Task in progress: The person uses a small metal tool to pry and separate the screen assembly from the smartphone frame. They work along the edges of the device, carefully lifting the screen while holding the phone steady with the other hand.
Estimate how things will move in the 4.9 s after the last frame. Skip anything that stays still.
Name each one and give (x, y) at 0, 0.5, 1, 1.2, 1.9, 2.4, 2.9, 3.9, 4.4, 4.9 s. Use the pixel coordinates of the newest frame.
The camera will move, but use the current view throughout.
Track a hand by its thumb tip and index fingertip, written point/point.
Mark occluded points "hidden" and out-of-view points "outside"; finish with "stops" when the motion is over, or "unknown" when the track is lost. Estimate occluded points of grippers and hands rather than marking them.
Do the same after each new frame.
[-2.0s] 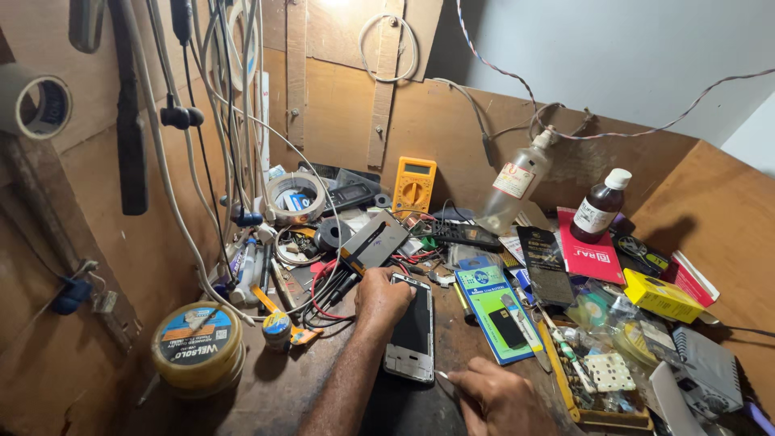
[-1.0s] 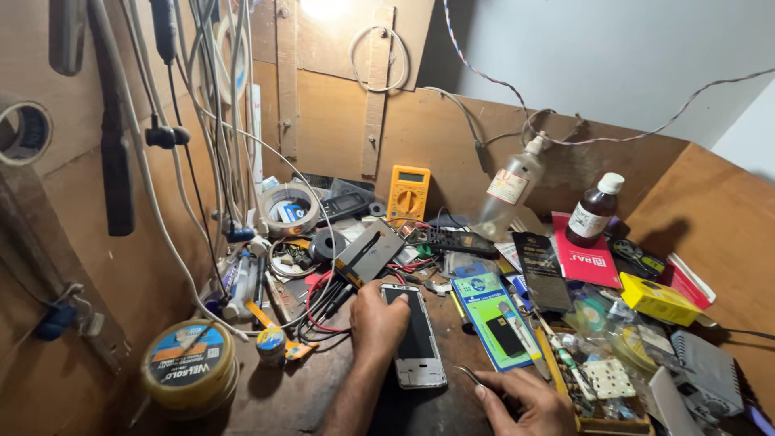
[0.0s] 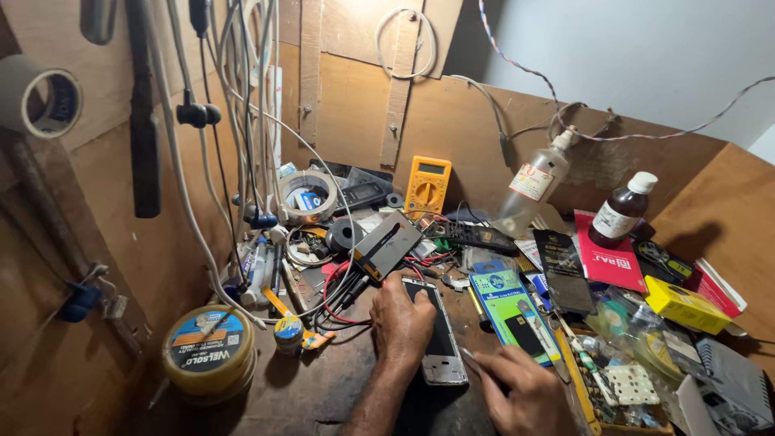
metal tweezers: (477, 365) (480, 367) (484, 344) (472, 335) (506, 297) (465, 296) (451, 292) (459, 297) (457, 289) (460, 295)
right hand: (481, 372)/(475, 349) (484, 374)/(476, 351) (467, 347)/(478, 337) (451, 341)/(465, 330) (488, 299)/(503, 303) (470, 306)/(470, 294) (448, 298)/(446, 287) (459, 303)/(457, 294) stops

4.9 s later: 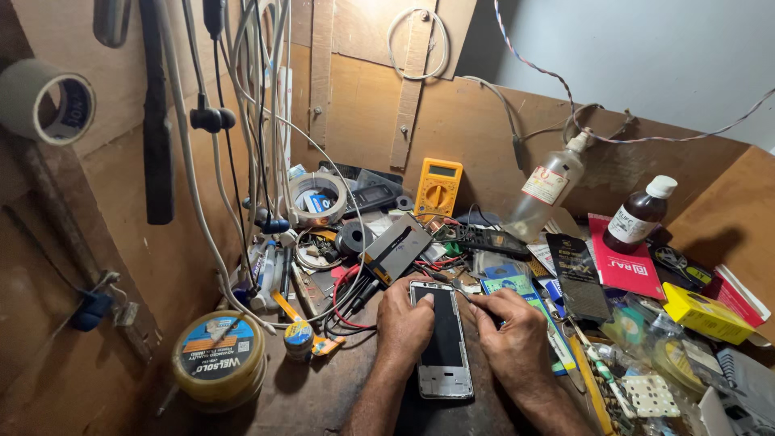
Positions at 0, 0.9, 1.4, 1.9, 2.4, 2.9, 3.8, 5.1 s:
smartphone with white frame: (441, 342) (441, 346) (439, 346) (438, 345) (438, 344) (439, 345) (439, 349) (461, 307)
metal tweezers: (473, 302) (470, 300) (469, 298) (469, 297) (477, 289) (438, 276) (432, 276) (519, 310)
right hand: (474, 308)/(473, 296) (475, 309)/(468, 295) (469, 306)/(465, 293) (469, 305)/(465, 298) (461, 289)/(468, 278) (451, 296)/(457, 292) (449, 303)/(451, 294) (500, 302)/(500, 316)

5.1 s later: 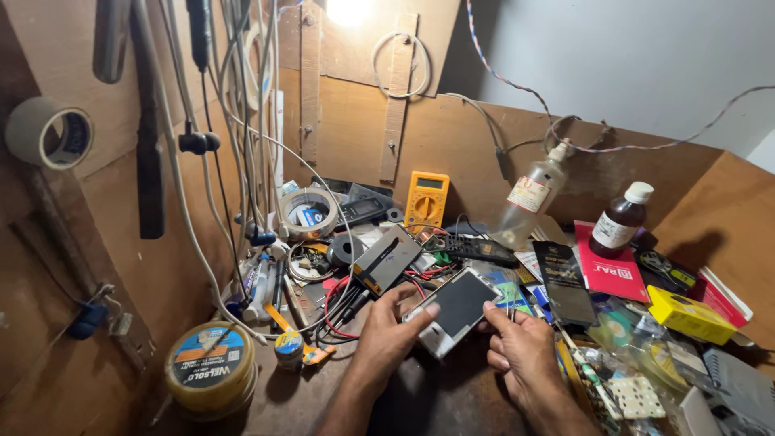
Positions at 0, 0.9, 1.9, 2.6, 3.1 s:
smartphone with white frame: (453, 311) (433, 342) (436, 335) (451, 349) (458, 352)
metal tweezers: (509, 312) (490, 325) (485, 347) (500, 332) (499, 323)
left hand: (432, 312)/(416, 292) (415, 308)/(396, 293) (417, 305)/(399, 290) (428, 305)/(416, 285) (434, 301)/(429, 289)
right hand: (490, 305)/(490, 318) (498, 331)/(496, 320) (493, 361)/(488, 348) (498, 337)/(501, 327) (493, 328)/(502, 313)

